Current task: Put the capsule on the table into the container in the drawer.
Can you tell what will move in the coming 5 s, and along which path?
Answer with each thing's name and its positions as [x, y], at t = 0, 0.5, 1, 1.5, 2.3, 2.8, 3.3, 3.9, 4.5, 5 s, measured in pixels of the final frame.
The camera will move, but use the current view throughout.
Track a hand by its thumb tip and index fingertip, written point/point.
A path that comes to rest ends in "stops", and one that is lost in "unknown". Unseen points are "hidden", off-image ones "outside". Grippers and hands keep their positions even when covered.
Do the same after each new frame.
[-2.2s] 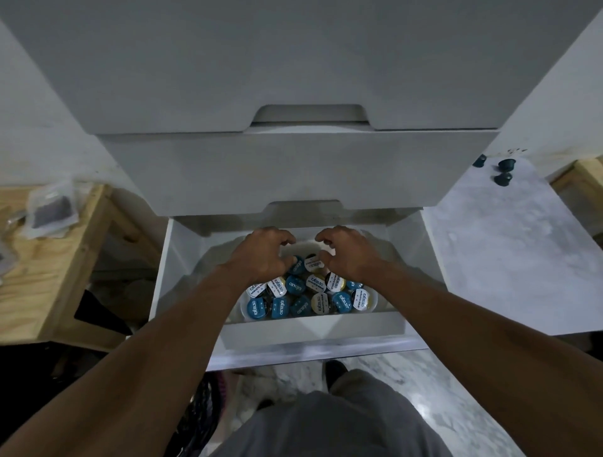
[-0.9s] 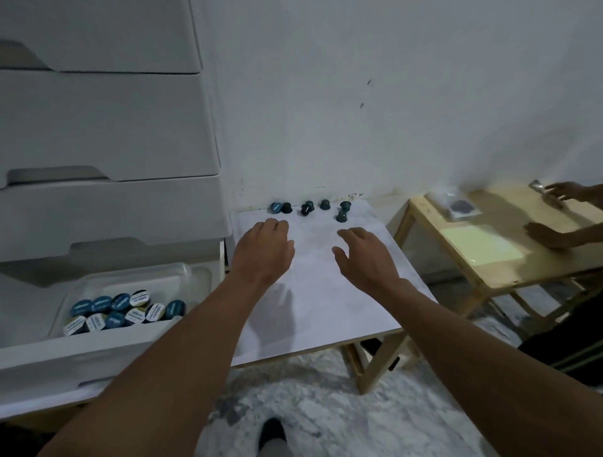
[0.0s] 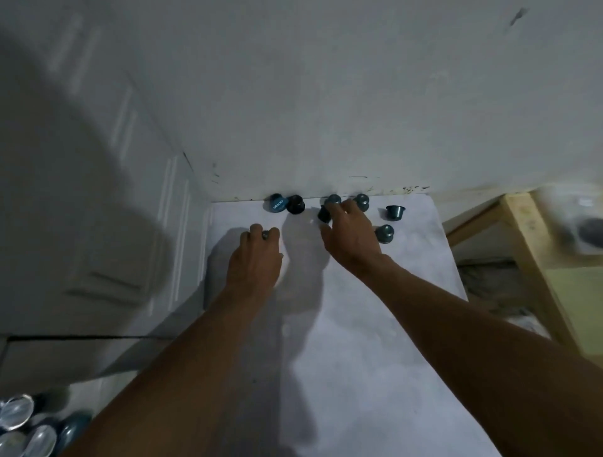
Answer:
teal coffee capsule: [267, 235] [262, 230] [285, 247] [273, 436] outside outside outside [15, 408] [32, 399] [32, 409]
teal coffee capsule: [325, 215] [316, 219] [335, 236] [352, 384] outside outside [37, 414] [71, 394] [64, 400] [68, 406]
left hand: [278, 249]/[271, 237] [267, 242]/[271, 230] [288, 244]/[291, 225] [310, 444]/[268, 387] outside outside outside [24, 421]/[35, 375] [37, 411]/[52, 368] [29, 415]/[47, 383]
right hand: [327, 222]/[329, 210] [322, 220]/[319, 220] [334, 250]/[334, 221] [336, 428]/[348, 362] outside outside [16, 446]/[19, 394] [54, 416]/[58, 379] [51, 418]/[52, 379] [54, 414]/[57, 397]

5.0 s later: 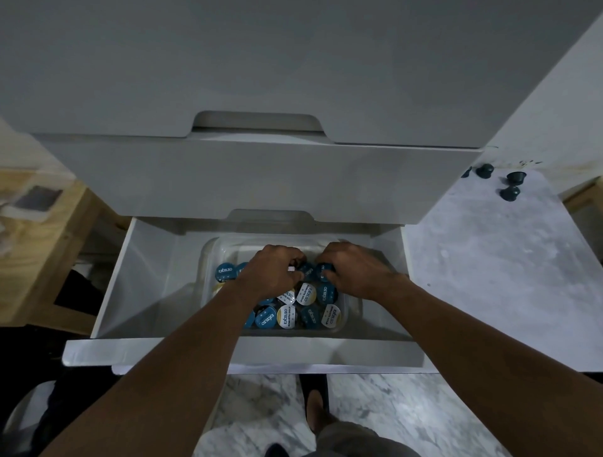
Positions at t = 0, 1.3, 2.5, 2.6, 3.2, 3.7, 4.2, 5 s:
teal coffee capsule: [510, 193] [510, 193] [510, 193] [510, 193] [510, 193] [509, 191] [539, 171] [585, 291]
teal coffee capsule: [515, 178] [515, 178] [515, 178] [515, 178] [518, 179] [511, 181] [552, 169] [581, 249]
left hand: [303, 272]/[305, 256] [460, 282]/[453, 250] outside outside/[600, 173] [531, 185]/[522, 180] [516, 188]/[510, 185] [558, 175]/[551, 162] outside/[593, 284]
right hand: [325, 270]/[317, 264] [513, 299]/[523, 269] outside outside [534, 169]/[530, 168] [515, 176]/[514, 178] [571, 172]/[562, 162] outside

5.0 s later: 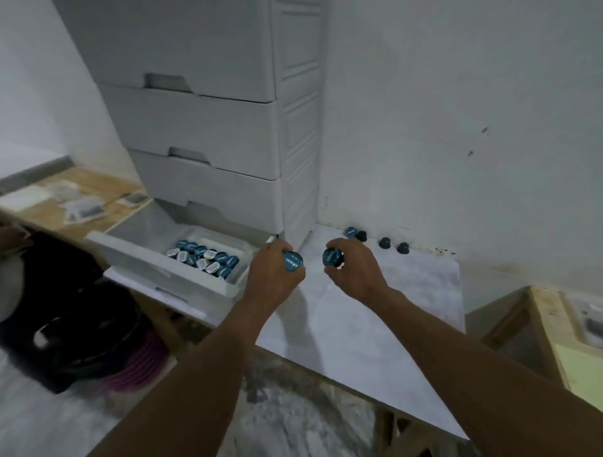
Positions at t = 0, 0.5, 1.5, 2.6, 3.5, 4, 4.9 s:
teal coffee capsule: [292, 260] [160, 251] [169, 224] [188, 236] [187, 238] stops
teal coffee capsule: [333, 257] [212, 246] [195, 234] [200, 240] [194, 239] stops
left hand: [303, 271]/[291, 253] [162, 259]/[160, 238] [167, 228]/[169, 213] [180, 235]/[188, 230] [179, 237]/[186, 235] [176, 225]/[182, 223] [153, 215]/[158, 207]
right hand: [326, 270]/[329, 247] [198, 263]/[197, 246] [187, 236]/[190, 225] [196, 245]/[199, 237] [196, 240]/[196, 237] [195, 234]/[198, 232] [177, 231]/[197, 221]

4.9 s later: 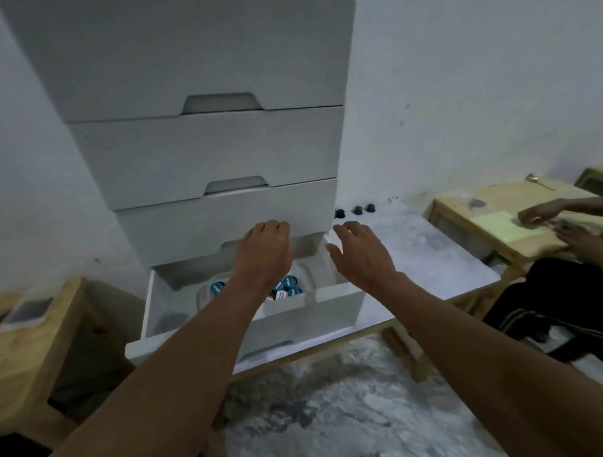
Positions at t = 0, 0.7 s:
left hand: [282, 247]/[279, 238] [403, 219]/[398, 211]
right hand: [332, 244]/[337, 228] [439, 218]/[440, 211]

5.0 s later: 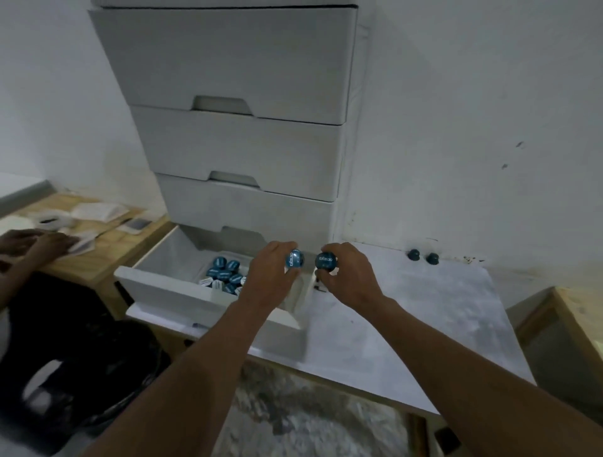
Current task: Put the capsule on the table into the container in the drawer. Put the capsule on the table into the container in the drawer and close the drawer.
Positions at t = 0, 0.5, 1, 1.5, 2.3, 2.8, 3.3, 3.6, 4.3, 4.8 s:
teal coffee capsule: [295, 258] [202, 259] [215, 254] [229, 253] [237, 262] stops
dark teal coffee capsule: [326, 261] [236, 268] [242, 262] [247, 261] [250, 266] stops
left hand: [296, 269]/[294, 248] [202, 267]/[204, 249] [215, 260]/[220, 242] [228, 257]/[234, 243] [233, 263]/[241, 253] [221, 283]/[224, 272] [232, 258]/[237, 252] [226, 247]/[232, 238] [282, 265]/[286, 250] [418, 258]/[418, 245]
right hand: [320, 272]/[323, 252] [235, 277]/[234, 260] [240, 268]/[241, 252] [246, 269]/[247, 254] [250, 271]/[252, 262] [253, 271]/[251, 267] [251, 265]/[251, 263] [251, 256]/[261, 250] [317, 278]/[339, 271] [454, 273]/[468, 264]

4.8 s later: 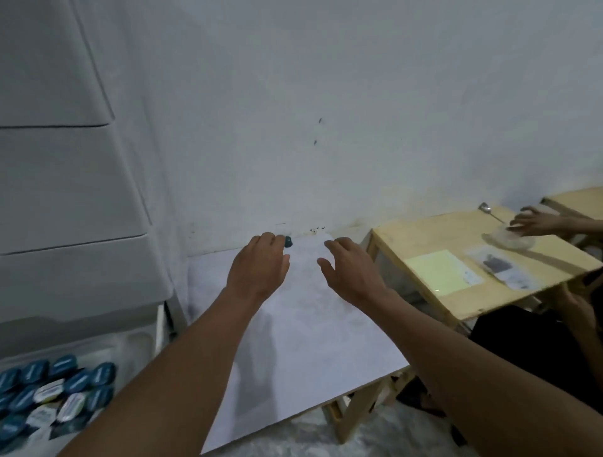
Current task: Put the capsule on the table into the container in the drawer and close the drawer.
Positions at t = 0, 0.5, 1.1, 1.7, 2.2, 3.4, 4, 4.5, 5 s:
teal capsule with white lid: [272, 243] [272, 243] [272, 243] [275, 244] [282, 231] [57, 379] [15, 379] [67, 359] [88, 347]
teal coffee capsule: [287, 242] [287, 242] [287, 242] [289, 242] [298, 233] [145, 342] [96, 351] [115, 344] [125, 345]
left hand: [286, 257]/[281, 242] [290, 231]/[286, 225] [271, 249]/[272, 241] [272, 253]/[272, 242] [279, 238]/[280, 233] [63, 400]/[40, 372] [14, 393]/[7, 360] [63, 371]/[66, 343] [80, 356]/[86, 331]
right hand: [321, 258]/[328, 243] [322, 227]/[323, 218] [291, 232]/[288, 231] [290, 235]/[287, 235] [302, 229]/[298, 225] [132, 368]/[134, 340] [83, 372]/[77, 343] [102, 357]/[101, 332] [117, 351]/[113, 336]

